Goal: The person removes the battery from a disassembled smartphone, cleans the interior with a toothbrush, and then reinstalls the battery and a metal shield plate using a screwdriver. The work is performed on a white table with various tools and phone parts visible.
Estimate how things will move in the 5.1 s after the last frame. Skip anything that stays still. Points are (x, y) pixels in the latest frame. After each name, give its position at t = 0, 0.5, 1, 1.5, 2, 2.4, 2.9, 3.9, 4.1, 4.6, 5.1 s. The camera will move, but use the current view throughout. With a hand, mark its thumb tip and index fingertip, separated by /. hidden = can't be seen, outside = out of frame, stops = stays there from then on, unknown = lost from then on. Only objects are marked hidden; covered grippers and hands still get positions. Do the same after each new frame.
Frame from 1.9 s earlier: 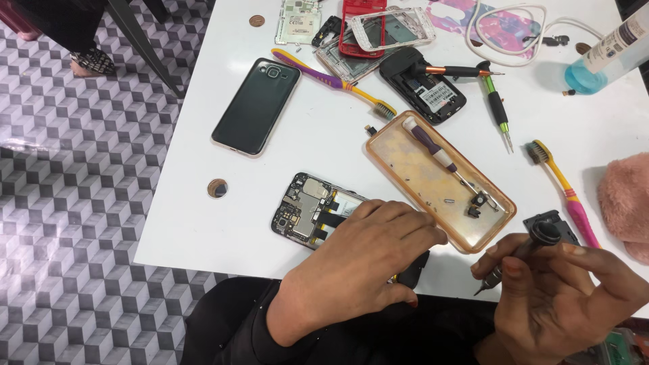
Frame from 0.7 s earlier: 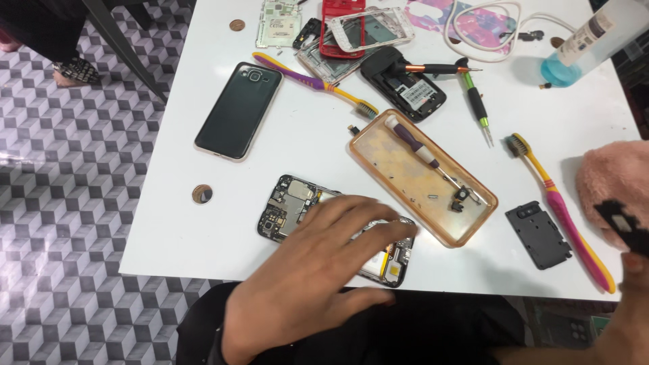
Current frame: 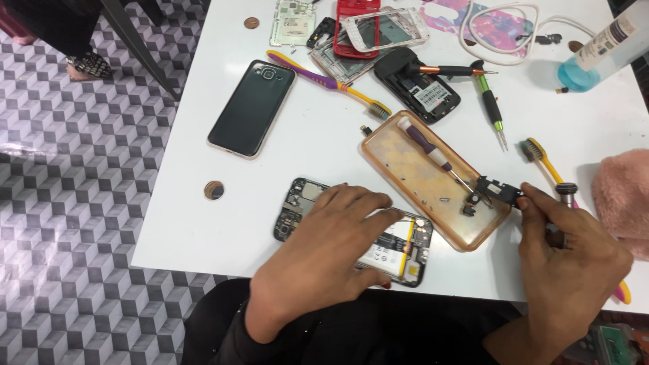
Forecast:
disassembled smartphone: (353, 233) (372, 244) (367, 239) (367, 240) stops
white phone battery with yellow edges: (379, 244) (401, 253) (383, 242) (383, 242) (386, 243) (382, 243) stops
silver screwdriver with black cap: (564, 215) (572, 210) (446, 241) (442, 238) (447, 234) (451, 233) (450, 232) (449, 230) stops
narrow black speaker module: (500, 191) (511, 177) (519, 189) stops
small circuit board with antenna wire: (419, 250) (441, 258) hidden hidden hidden hidden hidden hidden hidden hidden hidden
left hand: (383, 286)/(399, 215) (407, 299)/(420, 238) (344, 252)/(346, 221) (320, 221)/(334, 200) (360, 232)/(352, 215) (330, 233)/(336, 209) (341, 243)/(341, 222) (334, 241)/(335, 237) (334, 242)/(338, 227) (333, 235)/(335, 230) (341, 237)/(339, 231)
right hand: (526, 203)/(539, 185) (525, 202)/(539, 192) (387, 282)/(405, 222) (385, 281)/(404, 217) (381, 284)/(410, 233) (399, 259)/(419, 237) (406, 253)/(419, 239) (400, 253)/(417, 239) (398, 250)/(417, 240) (400, 245)/(421, 240) (398, 245)/(419, 240)

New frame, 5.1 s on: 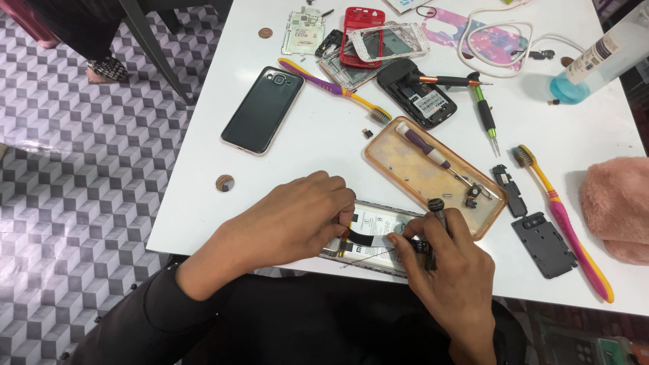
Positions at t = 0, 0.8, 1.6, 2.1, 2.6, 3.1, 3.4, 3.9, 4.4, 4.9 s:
silver screwdriver with black cap: (440, 221) (439, 205) (440, 226) (439, 226) (440, 228) (441, 229) (441, 229) (439, 229) (441, 231) (435, 213)
left hand: (340, 226)/(339, 220) (340, 240)/(344, 194) (329, 224)/(339, 208) (328, 219)/(337, 208) (326, 221)/(337, 209) (334, 220)/(333, 209) (336, 217)/(335, 205) (335, 218)/(339, 206) (333, 213)/(335, 200) (339, 211)/(335, 206)
right hand: (393, 237)/(413, 233) (452, 236)/(432, 208) (430, 220)/(427, 211) (423, 220)/(423, 211) (422, 233)/(424, 213) (422, 233)/(422, 212) (424, 239)/(423, 214) (422, 228)/(421, 212) (420, 225)/(424, 215) (417, 240)/(416, 214)

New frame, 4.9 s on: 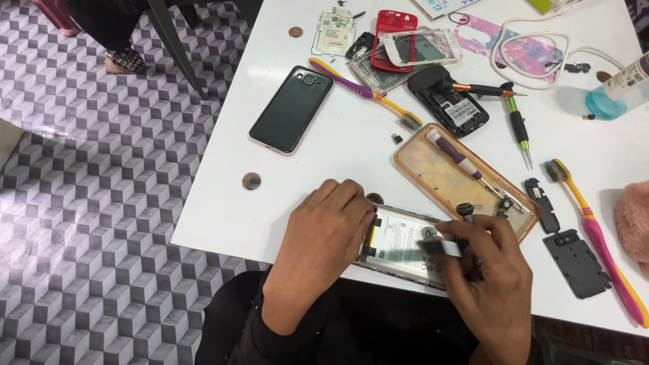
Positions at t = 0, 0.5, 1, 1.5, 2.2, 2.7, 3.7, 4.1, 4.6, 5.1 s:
white phone battery with yellow edges: (406, 246) (406, 245) (407, 243) (406, 243) (365, 195) (338, 155) stops
silver screwdriver with black cap: (469, 223) (467, 224) (468, 228) (472, 229) (481, 218) (478, 219) (589, 275) (544, 262) (508, 279) (472, 265)
left hand: (370, 216)/(366, 211) (376, 231)/(369, 232) (372, 217)/(368, 210) (377, 218)/(369, 216) (312, 200)/(293, 175) (311, 165)/(306, 155) (340, 203)/(335, 183) (419, 272)/(425, 229) (417, 256)/(428, 237) (375, 188)/(368, 182)
right hand: (448, 250)/(449, 224) (427, 256)/(439, 222) (420, 250)/(438, 222) (425, 248)/(443, 217) (440, 239)/(459, 203) (433, 237)/(457, 205) (561, 260)/(560, 256) (537, 267)/(540, 240) (492, 284)/(490, 242) (466, 262)/(449, 230)

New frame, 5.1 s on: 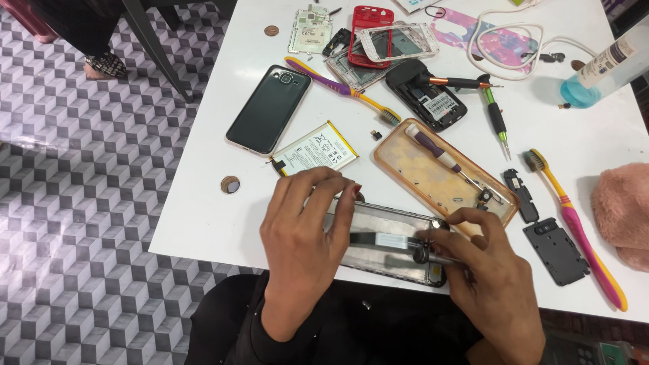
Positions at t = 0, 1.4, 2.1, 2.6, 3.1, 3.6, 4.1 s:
silver screwdriver with black cap: (451, 263) (473, 246) stops
pink and yellow toothbrush: (576, 228) (576, 228) (576, 228) (580, 226) (435, 255) (390, 283) (388, 278)
left hand: (350, 188)/(342, 183) (363, 192)/(351, 196) (384, 244)/(383, 197) (358, 271)/(359, 213) (321, 270)/(324, 206) (328, 278)/(329, 208) (322, 279)/(330, 193)
right hand: (446, 259)/(427, 228) (473, 259)/(463, 227) (569, 263)/(574, 251) (587, 251)/(596, 240) (487, 286)/(486, 267) (415, 296)/(409, 282) (411, 294)/(409, 276)

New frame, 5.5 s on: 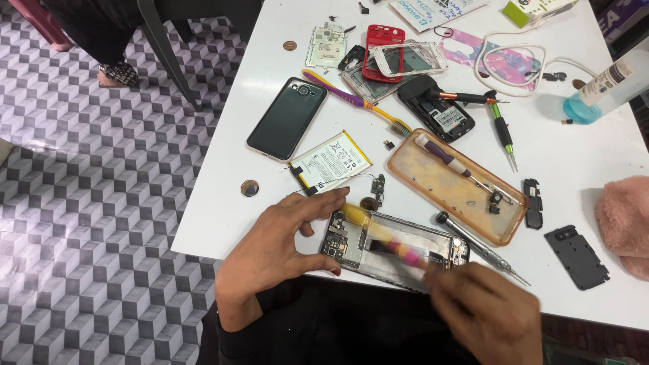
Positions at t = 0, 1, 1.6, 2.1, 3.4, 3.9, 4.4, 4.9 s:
pink and yellow toothbrush: (412, 255) (396, 283) (415, 255) (413, 248) (402, 262) (401, 277) (411, 283) (405, 273)
left hand: (339, 274)/(345, 189) (339, 274)/(349, 196) (339, 261)/(348, 193) (333, 262)/(346, 195) (338, 267)/(347, 196) (336, 265)/(348, 196) (332, 263)/(347, 194) (329, 249)/(343, 192)
right hand: (428, 280)/(431, 267) (416, 300)/(419, 287) (432, 287)/(429, 269) (423, 273)/(433, 272) (419, 288)/(416, 271) (423, 302)/(420, 279) (432, 309)/(427, 286) (424, 284)/(427, 272)

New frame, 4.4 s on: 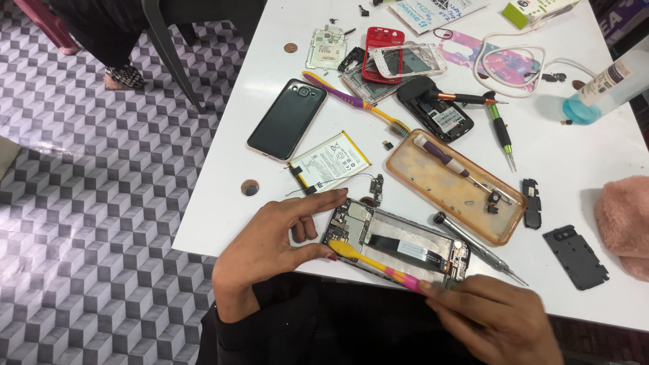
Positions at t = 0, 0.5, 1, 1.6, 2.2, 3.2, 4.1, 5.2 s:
pink and yellow toothbrush: (412, 283) (405, 272) (416, 245) (399, 262) (406, 250) (436, 262) (431, 282) (413, 264)
left hand: (332, 262)/(347, 193) (329, 248)/(343, 191) (332, 249)/(341, 190) (333, 251)/(342, 190) (332, 251)/(341, 190) (333, 250)/(341, 185) (335, 250)/(343, 185) (336, 255)/(344, 188)
right hand: (432, 310)/(427, 287) (425, 284)/(427, 272) (435, 265)/(437, 252) (418, 281)/(421, 268) (424, 274)/(425, 261) (451, 291)/(453, 278) (458, 292)/(451, 280) (433, 291)/(427, 269)

